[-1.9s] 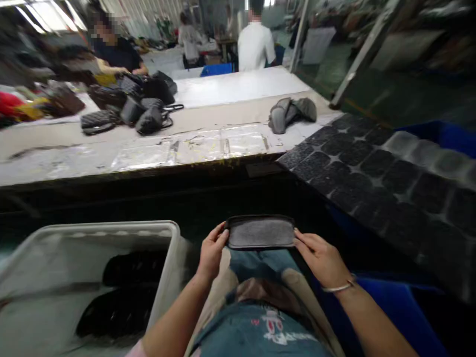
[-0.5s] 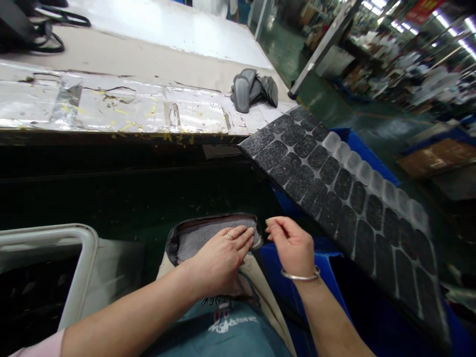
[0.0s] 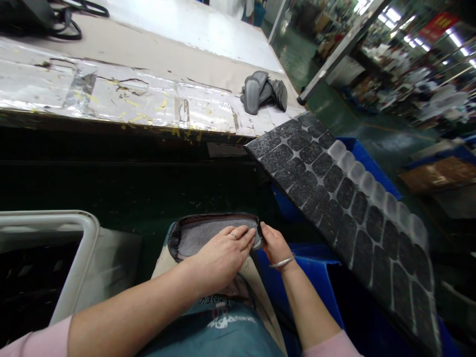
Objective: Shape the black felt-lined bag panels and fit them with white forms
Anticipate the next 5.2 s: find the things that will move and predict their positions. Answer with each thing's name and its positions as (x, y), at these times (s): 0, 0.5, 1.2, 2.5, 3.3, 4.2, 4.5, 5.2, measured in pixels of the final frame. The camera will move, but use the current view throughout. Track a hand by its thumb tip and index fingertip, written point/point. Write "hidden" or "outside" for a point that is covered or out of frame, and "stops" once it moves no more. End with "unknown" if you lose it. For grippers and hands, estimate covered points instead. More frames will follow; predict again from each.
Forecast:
left hand: (246, 268)/(259, 243) (244, 268)/(260, 243) (245, 266)/(260, 241) (211, 213)/(209, 215) (224, 218)/(222, 211) (209, 217)/(220, 218) (211, 222)/(221, 223) (202, 222)/(217, 217)
right hand: (261, 224)/(247, 221) (258, 226)/(249, 228) (256, 229)/(258, 241) (245, 217)/(240, 212) (238, 214)/(233, 208) (242, 217)/(230, 215) (242, 220)/(228, 219) (242, 221)/(226, 221)

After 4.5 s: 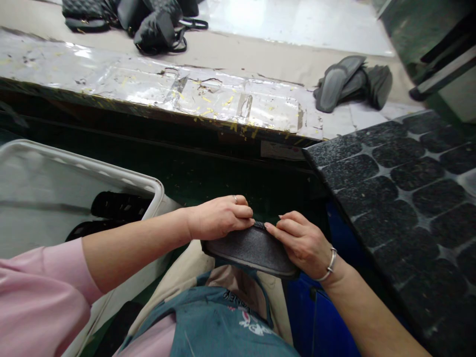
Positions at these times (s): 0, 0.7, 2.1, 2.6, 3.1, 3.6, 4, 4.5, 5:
left hand: (244, 223)/(254, 228) (235, 220)/(251, 220) (229, 228)/(242, 226) (239, 237)/(256, 225) (243, 239)/(257, 228) (239, 240)/(255, 230) (227, 223)/(240, 225) (226, 227)/(239, 224) (227, 227)/(239, 225)
right hand: (279, 234)/(262, 226) (279, 236)/(260, 228) (290, 240)/(274, 235) (284, 244)/(268, 231) (280, 248)/(259, 231) (257, 225)/(260, 223) (254, 226)/(262, 225) (240, 221)/(252, 223) (273, 226)/(274, 226)

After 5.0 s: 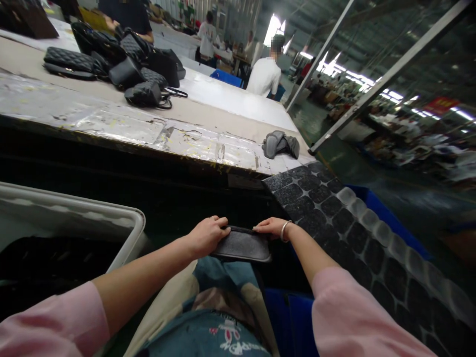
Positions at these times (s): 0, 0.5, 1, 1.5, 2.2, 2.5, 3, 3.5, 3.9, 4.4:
left hand: (224, 234)/(231, 233) (221, 234)/(234, 231) (223, 236)/(238, 230) (224, 236)/(237, 229) (221, 229)/(226, 228) (221, 229)/(224, 233) (219, 227)/(223, 218) (217, 228)/(220, 220) (217, 223)/(221, 224) (222, 228)/(227, 227)
right hand: (253, 230)/(252, 233) (252, 235)/(254, 236) (263, 237)/(257, 238) (258, 229)/(255, 229) (240, 223)/(241, 227) (232, 232)/(236, 231) (226, 228)/(238, 232) (243, 228)/(246, 233) (240, 232)/(248, 235) (255, 232)/(254, 237)

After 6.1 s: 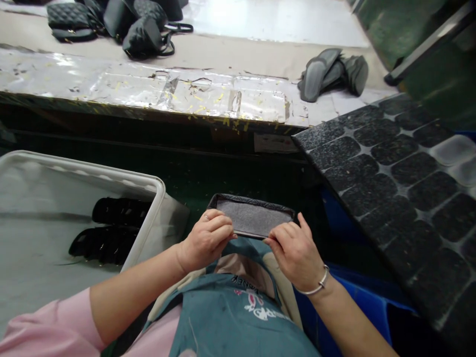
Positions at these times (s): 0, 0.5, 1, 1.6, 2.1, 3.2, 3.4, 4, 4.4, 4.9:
left hand: (233, 234)/(234, 237) (234, 238)/(241, 240) (238, 229)/(238, 232) (237, 227)/(237, 231) (238, 228)/(237, 232) (236, 242)/(251, 228) (238, 242)/(251, 228) (236, 243)/(251, 228) (226, 240)/(245, 231) (224, 228)/(218, 227)
right hand: (267, 241)/(269, 239) (267, 243)/(265, 246) (264, 234)/(266, 240) (256, 237)/(263, 233) (256, 229)/(264, 238) (274, 239)/(276, 240) (275, 234)/(279, 240) (267, 234)/(284, 207) (267, 230)/(282, 197) (266, 229)/(278, 201)

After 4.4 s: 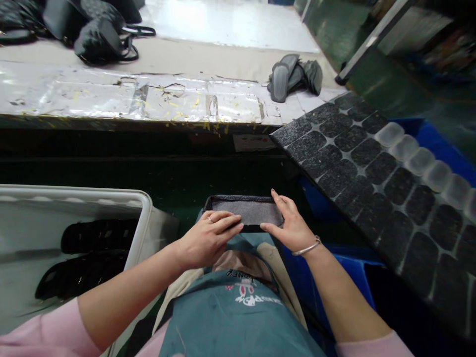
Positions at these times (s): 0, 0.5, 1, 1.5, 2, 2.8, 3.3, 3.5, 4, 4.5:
left hand: (228, 239)/(244, 227) (224, 228)/(219, 229) (222, 224)/(219, 230) (222, 222)/(217, 230) (223, 221)/(219, 229) (223, 225)/(219, 222) (257, 247)/(277, 234) (256, 242)/(275, 227) stops
right hand: (263, 222)/(271, 191) (262, 222)/(269, 194) (263, 223)/(269, 195) (235, 224)/(246, 190) (266, 223)/(269, 196) (280, 234)/(280, 220) (278, 227)/(282, 228) (278, 224)/(282, 227) (305, 221)/(300, 211) (293, 218)/(278, 210)

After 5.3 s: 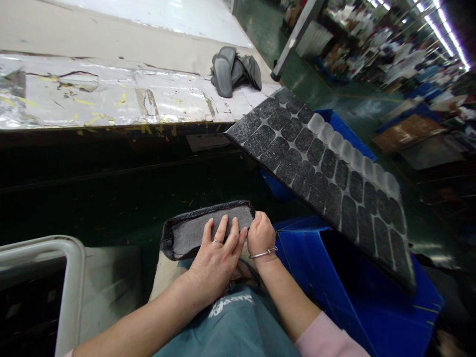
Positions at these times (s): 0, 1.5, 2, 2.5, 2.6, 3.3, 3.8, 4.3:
right hand: (256, 213)/(250, 214) (264, 221)/(252, 211) (253, 216)/(251, 204) (250, 223)/(248, 210) (248, 221)/(249, 209) (254, 212)/(245, 207) (242, 191)/(229, 204) (242, 202)/(232, 207)

